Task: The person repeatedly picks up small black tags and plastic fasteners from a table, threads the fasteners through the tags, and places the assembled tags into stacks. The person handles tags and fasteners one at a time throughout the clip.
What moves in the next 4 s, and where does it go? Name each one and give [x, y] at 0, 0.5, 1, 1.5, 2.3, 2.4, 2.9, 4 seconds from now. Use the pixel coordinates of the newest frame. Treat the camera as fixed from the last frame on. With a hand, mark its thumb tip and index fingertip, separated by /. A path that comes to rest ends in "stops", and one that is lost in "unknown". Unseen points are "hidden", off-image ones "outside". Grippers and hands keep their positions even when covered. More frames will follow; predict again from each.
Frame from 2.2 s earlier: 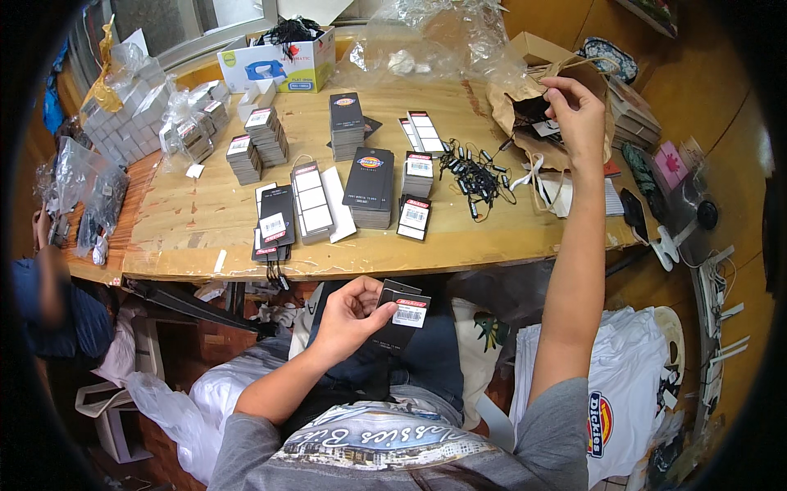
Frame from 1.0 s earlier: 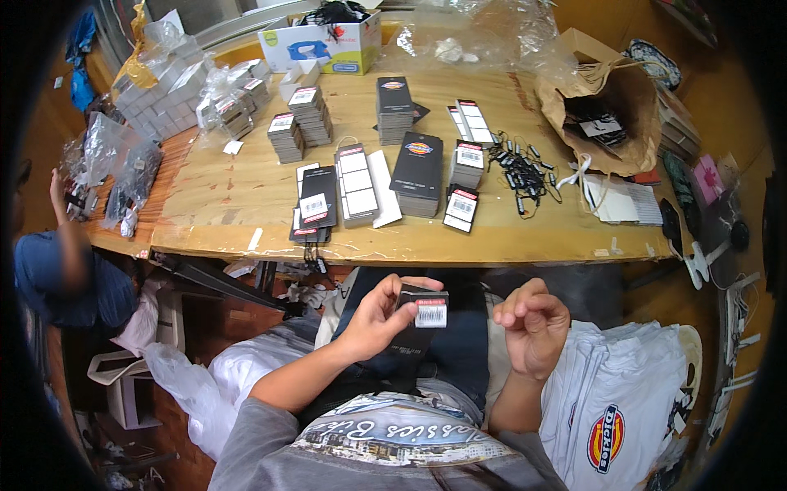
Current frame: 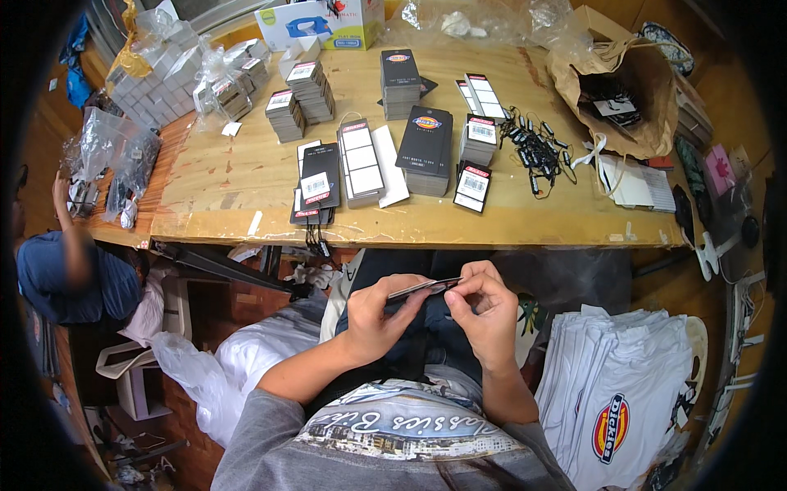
black hang tag set with barcode label: [424, 288] [428, 307] [427, 291] [436, 296] [435, 293] [436, 293] [420, 308] [421, 314]
left hand: [425, 294]/[416, 280] [425, 312]/[431, 297] [419, 300]/[424, 273] [413, 305]/[430, 286] [415, 298]/[422, 285] [415, 300]/[426, 289] [412, 306]/[423, 296] [419, 298]/[427, 292]
right hand: [448, 296]/[454, 295] [449, 299]/[455, 301] [447, 300]/[458, 298] [446, 303]/[456, 301] [440, 301]/[451, 299] [441, 301]/[451, 300] [434, 308]/[446, 301] [468, 307]/[466, 295]

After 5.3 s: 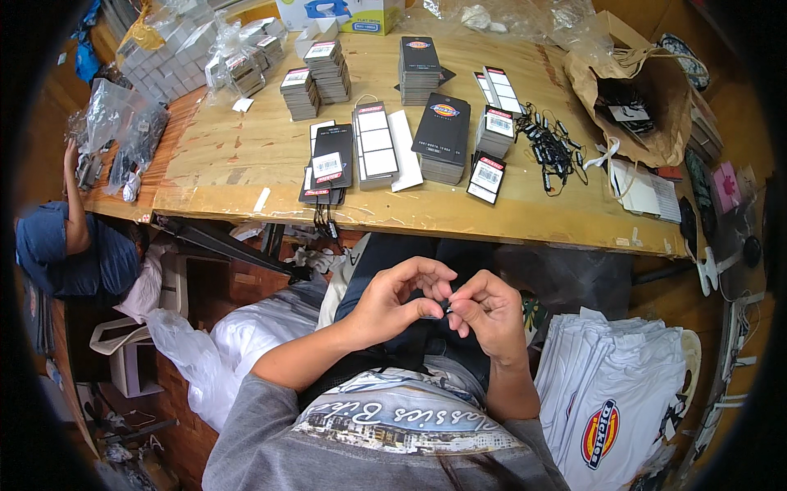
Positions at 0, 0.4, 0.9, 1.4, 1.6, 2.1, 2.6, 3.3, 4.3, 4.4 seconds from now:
black hang tag set with barcode label: [418, 302] [419, 354] [405, 338] [279, 194] [311, 126] [326, 148] [327, 155] stops
black string fastener: [448, 311] [443, 354] [446, 340] [299, 276] [309, 227] [338, 221] hidden hidden hidden hidden
long white tag with red header: [375, 140] [375, 140] [375, 140] [375, 140] [375, 140] [375, 140] [373, 140] [391, 153] [413, 286] [415, 287]
black Dickies logo tag: [443, 126] [443, 126] [443, 126] [443, 126] [443, 126] [443, 126] [435, 131] [433, 143] [435, 251] [435, 250]
left hand: [442, 311]/[451, 274] [423, 316]/[452, 335] [391, 340]/[405, 323] [282, 217]/[286, 192] [307, 187]/[296, 148] [312, 203]/[318, 163] [372, 159]/[357, 102] [385, 124]/[377, 98] [424, 228]/[416, 221] [425, 229]/[416, 221]
right hand: [452, 303]/[457, 301] [448, 350]/[446, 345] [451, 352]/[458, 336] [340, 305]/[309, 288] [334, 266]/[315, 242] [387, 243]/[388, 230] [431, 142]/[440, 99] [440, 96]/[434, 83] [504, 162]/[506, 155] [502, 165]/[505, 158]

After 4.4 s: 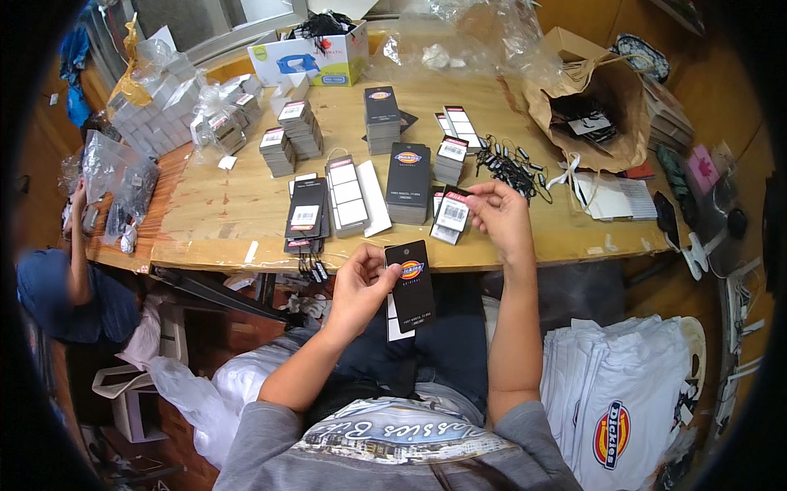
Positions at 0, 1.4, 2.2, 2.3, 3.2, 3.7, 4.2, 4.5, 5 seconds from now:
long white tag with red header: [393, 319] [439, 330] [429, 333] [434, 343] [386, 351] hidden hidden hidden hidden
black Dickies logo tag: [411, 285] [457, 310] [455, 315] [464, 323] [409, 320] [397, 300] [408, 305] stops
small barcode tag: [454, 211] [464, 300] [464, 307] [472, 317] [416, 301] [424, 298] [427, 301] [427, 305] [427, 312]
black string fastener: hidden [523, 191] [526, 192] [487, 239] [512, 298] [436, 313] [455, 313] [453, 313] hidden
left hand: [399, 266]/[390, 260] [452, 298]/[458, 282] [448, 306]/[438, 307] [457, 311]/[436, 314] [407, 300]/[416, 286] [409, 305]/[400, 287] [412, 313]/[408, 294] [413, 316]/[407, 298] [414, 323]/[419, 292]
right hand: [466, 198]/[469, 191] [524, 194]/[524, 184] [539, 190]/[529, 160] [505, 240]/[496, 212] [534, 284]/[532, 268] [441, 305]/[446, 298] [433, 309]/[443, 304] stops

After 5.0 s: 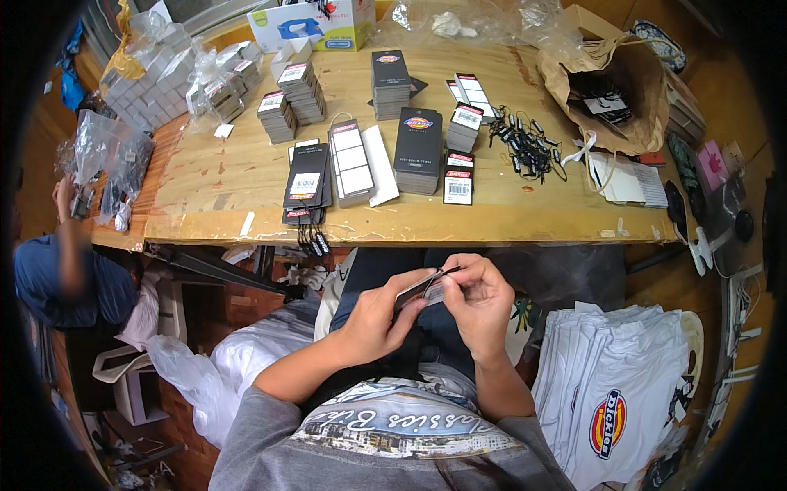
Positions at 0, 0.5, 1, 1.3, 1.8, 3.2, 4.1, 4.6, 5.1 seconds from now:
black Dickies logo tag: [418, 288] [420, 285] [433, 286] [423, 291] [425, 293] [416, 305] [417, 311] [409, 307] [377, 371]
black string fastener: hidden hidden hidden hidden hidden [447, 293] [437, 308] [432, 320] [416, 376]
left hand: [421, 302]/[427, 269] [416, 299]/[419, 266] [404, 299]/[426, 270] [403, 292]/[411, 273] [405, 298]/[419, 278] [364, 269]/[371, 263] [427, 313]/[424, 275] [426, 330]/[430, 273] [365, 350]/[421, 363]
right hand: [443, 283]/[452, 278] [446, 291]/[457, 288] [447, 288]/[458, 288] [432, 297]/[449, 297] [429, 298]/[446, 296] [450, 302]/[446, 288] [446, 302]/[441, 295] [435, 314]/[431, 309] [415, 363]/[410, 356]

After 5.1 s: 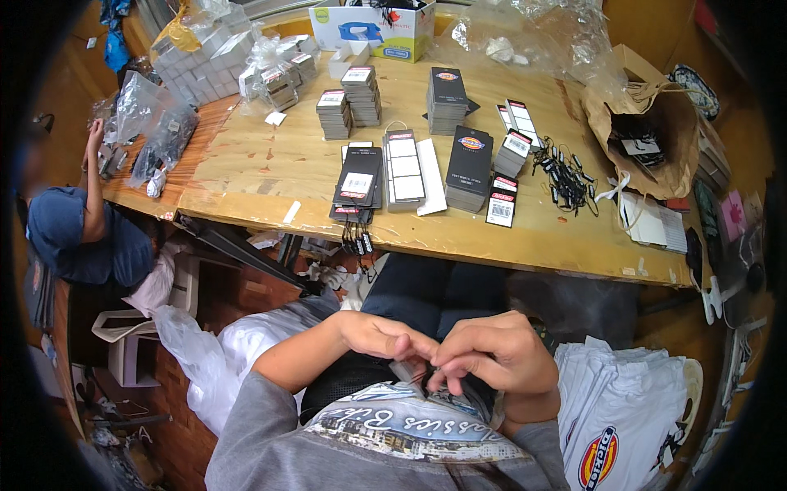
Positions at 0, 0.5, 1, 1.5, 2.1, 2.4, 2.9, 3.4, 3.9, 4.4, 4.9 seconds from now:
black Dickies logo tag: [409, 369] [348, 295] [319, 182] stops
small barcode tag: hidden [341, 294] [315, 196] stops
black string fastener: [440, 381] [389, 353] [307, 240] hidden hidden hidden hidden hidden hidden hidden hidden
long white tag with red header: [403, 167] [403, 167] [403, 167] [403, 168] [403, 154] [420, 161] [435, 256] [451, 308] [443, 319] [459, 321] [475, 323]
black Dickies logo tag: [470, 158] [470, 158] [470, 158] [466, 160] [463, 143] [461, 150] [460, 237] [474, 294] [471, 305] [494, 279] [505, 317]
small barcode tag: [499, 210] [499, 210] [499, 210] [499, 210] [499, 210] [499, 210] [498, 207] [475, 275] [474, 291] [496, 266] [515, 302]
black string fastener: hidden hidden hidden hidden hidden hidden hidden hidden [561, 185] [595, 163] [537, 264]
left hand: [398, 349]/[446, 369] [307, 304]/[310, 296] [295, 217]/[299, 207] [405, 184]/[398, 125] [398, 140]/[389, 109] [417, 131]/[415, 123] [446, 213]/[440, 204] [468, 277]/[462, 268] [465, 289]/[458, 281] [489, 260]/[492, 261] [507, 296]/[511, 295]
right hand: [446, 366]/[444, 359] [411, 382]/[405, 365] [382, 332]/[376, 325] [463, 174]/[479, 133] [465, 143]/[465, 105] [463, 124]/[460, 107] [500, 211]/[518, 187] [489, 258]/[504, 255] [563, 173]/[567, 179] [601, 171]/[583, 158] [555, 265]/[546, 252]

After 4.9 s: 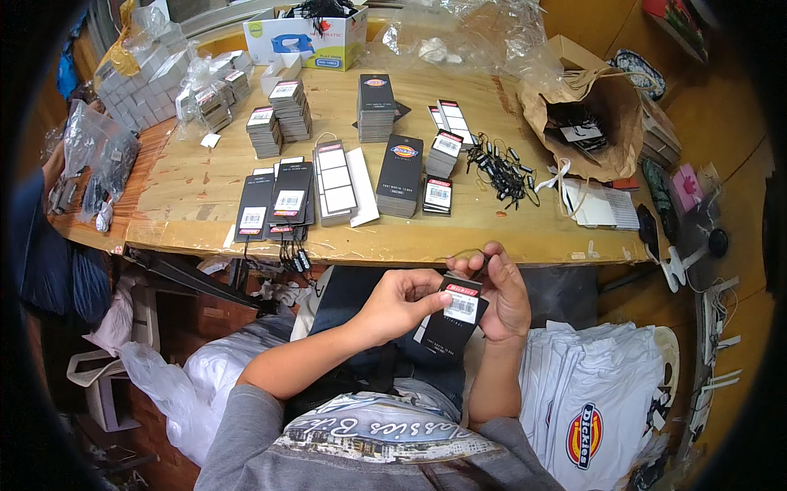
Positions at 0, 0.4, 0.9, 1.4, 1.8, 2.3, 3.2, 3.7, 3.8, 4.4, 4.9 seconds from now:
long white tag with red header: [422, 328] [393, 354] [372, 341] [387, 325] [399, 310] [398, 314] [388, 318] [382, 320] [381, 321] [391, 326] [398, 330]
black Dickies logo tag: [451, 319] [427, 344] [400, 314] [396, 300] [410, 304] [411, 306] [402, 306] [414, 303] [414, 303] [404, 305] [420, 307]
small barcode tag: [461, 302] [436, 332] [406, 295] [415, 301] hidden hidden hidden hidden hidden hidden hidden
black string fastener: [477, 263] [528, 263] [493, 307] hidden hidden hidden hidden hidden hidden hidden hidden
left hand: [451, 297]/[456, 296] [426, 329]/[426, 328] [397, 297]/[401, 283] [401, 306]/[382, 298] [391, 315]/[390, 306] [387, 319]/[390, 308] [390, 313]/[399, 296] [397, 323]/[405, 309] [397, 324]/[405, 311] [391, 312]/[393, 303] [388, 321]/[407, 311]
right hand: [496, 262]/[485, 250] [550, 260]/[549, 248] [499, 303]/[496, 298] [424, 306]/[427, 306] [423, 306]/[424, 310] [416, 301]/[418, 306] [411, 312]/[422, 310] [419, 315]/[426, 313] [418, 314]/[426, 314] stops

